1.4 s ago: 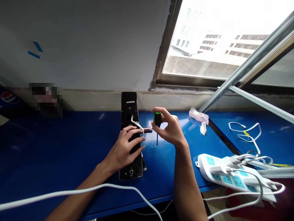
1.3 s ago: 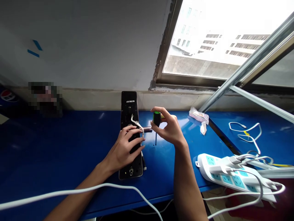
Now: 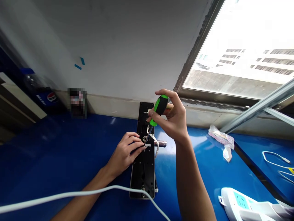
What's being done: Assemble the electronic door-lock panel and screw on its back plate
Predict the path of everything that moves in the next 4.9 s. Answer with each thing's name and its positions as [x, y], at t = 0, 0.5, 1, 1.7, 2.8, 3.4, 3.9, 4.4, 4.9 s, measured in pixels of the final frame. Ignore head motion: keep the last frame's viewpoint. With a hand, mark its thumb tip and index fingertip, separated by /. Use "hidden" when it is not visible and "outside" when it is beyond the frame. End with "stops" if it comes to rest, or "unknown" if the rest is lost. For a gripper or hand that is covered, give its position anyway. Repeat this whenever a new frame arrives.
green and black screwdriver: [156, 116] [155, 118] [153, 121] [148, 122] [147, 124] [146, 124] [146, 125] [149, 124] [146, 124]
left hand: [145, 147]/[147, 146] [145, 147]/[145, 148] [144, 148]/[144, 148] [143, 144]/[143, 136] [142, 143]/[141, 133] stops
right hand: [150, 112]/[155, 95] [148, 115]/[154, 98] [146, 120]/[149, 100] [147, 123]/[140, 104] [150, 117]/[139, 107] [151, 115]/[140, 105] [150, 117]/[140, 105] [147, 120]/[144, 108] [151, 116]/[139, 104]

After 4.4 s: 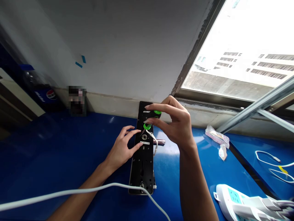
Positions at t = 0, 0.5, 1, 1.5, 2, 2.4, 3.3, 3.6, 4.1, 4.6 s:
green and black screwdriver: [150, 122] [147, 121] [146, 122] [148, 124] [146, 122] [142, 121] [140, 123] [144, 119] [187, 124] [170, 151]
left hand: [141, 142]/[141, 132] [141, 142]/[141, 132] [141, 142]/[141, 132] [141, 142]/[141, 132] [142, 142]/[141, 130] [143, 142]/[140, 129] [143, 142]/[141, 129] [143, 142]/[141, 128] [142, 141]/[142, 132] [142, 142]/[145, 138]
right hand: [148, 118]/[145, 106] [151, 114]/[141, 103] [148, 117]/[138, 106] [142, 122]/[138, 111] [140, 122]/[135, 109] [139, 125]/[133, 115] [145, 128]/[132, 118] [143, 124]/[138, 108] [170, 118]/[177, 110] [165, 145]/[165, 141]

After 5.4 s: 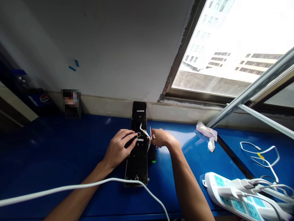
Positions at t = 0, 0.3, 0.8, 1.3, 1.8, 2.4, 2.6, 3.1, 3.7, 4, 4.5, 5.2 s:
left hand: [136, 139]/[139, 135] [135, 138]/[137, 133] [132, 134]/[134, 129] [130, 133]/[134, 129] [132, 133]/[133, 125] [133, 135]/[131, 123] [133, 134]/[131, 122] [131, 132]/[130, 131] [130, 135]/[123, 145] stops
right hand: [149, 141]/[151, 139] [151, 126]/[154, 125] [141, 115]/[147, 118] [147, 128]/[150, 134] [147, 127]/[150, 135] [150, 144]/[153, 142] [153, 145]/[154, 142] [156, 128]/[162, 136] [148, 131]/[158, 139] stops

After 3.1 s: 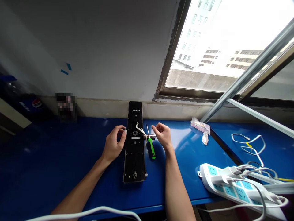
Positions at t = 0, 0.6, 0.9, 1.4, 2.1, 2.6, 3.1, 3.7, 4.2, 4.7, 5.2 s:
green and black screwdriver: [151, 146] [151, 146] [151, 146] [151, 146] [151, 146] [151, 146] [151, 146] [151, 146] [151, 146] [157, 125] [153, 92]
left hand: [127, 131]/[127, 130] [127, 133]/[120, 144] [126, 133]/[119, 144] [125, 132]/[118, 143] [126, 133]/[119, 144] [126, 133]/[119, 144] [126, 133]/[119, 144] [126, 133]/[119, 144] [124, 131]/[126, 129] [126, 128]/[128, 125] [142, 120]/[142, 113]
right hand: [152, 126]/[158, 133] [144, 129]/[155, 136] [146, 128]/[156, 135] [146, 128]/[155, 135] [146, 129]/[154, 135] [146, 129]/[154, 135] [144, 127]/[145, 123] [144, 127]/[151, 135] [147, 142]/[153, 141] [156, 124]/[160, 123] [151, 90]/[157, 79]

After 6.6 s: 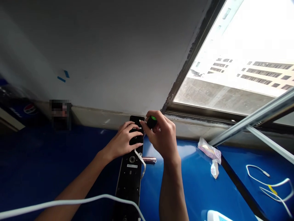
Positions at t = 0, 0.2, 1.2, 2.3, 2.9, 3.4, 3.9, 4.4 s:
green and black screwdriver: [150, 123] [152, 124] [151, 132] stops
left hand: [142, 144]/[143, 137] [144, 149]/[143, 132] [143, 150]/[143, 131] [142, 149]/[143, 132] stops
right hand: [143, 122]/[144, 119] [145, 122]/[144, 120] [148, 127]/[145, 118] [152, 125]/[148, 116] [151, 125]/[151, 119] [151, 127]/[151, 117] [151, 126]/[152, 116] [151, 128]/[152, 115]

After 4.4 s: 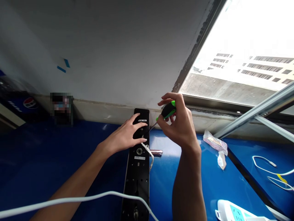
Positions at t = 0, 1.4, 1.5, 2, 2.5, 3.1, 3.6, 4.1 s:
green and black screwdriver: [164, 114] [164, 114] [164, 114] [171, 111] [169, 112] [165, 113] stops
left hand: [147, 140]/[147, 124] [147, 140]/[147, 125] [147, 140]/[147, 125] [147, 133]/[147, 133] [146, 134]/[148, 131] [146, 132]/[148, 130] [148, 131]/[149, 133] [148, 130]/[150, 131]
right hand: [160, 115]/[161, 100] [159, 115]/[161, 101] [160, 114]/[161, 102] [168, 114]/[171, 98] [168, 113]/[168, 99] [164, 114]/[163, 102] [165, 115]/[163, 104] [166, 115]/[164, 104]

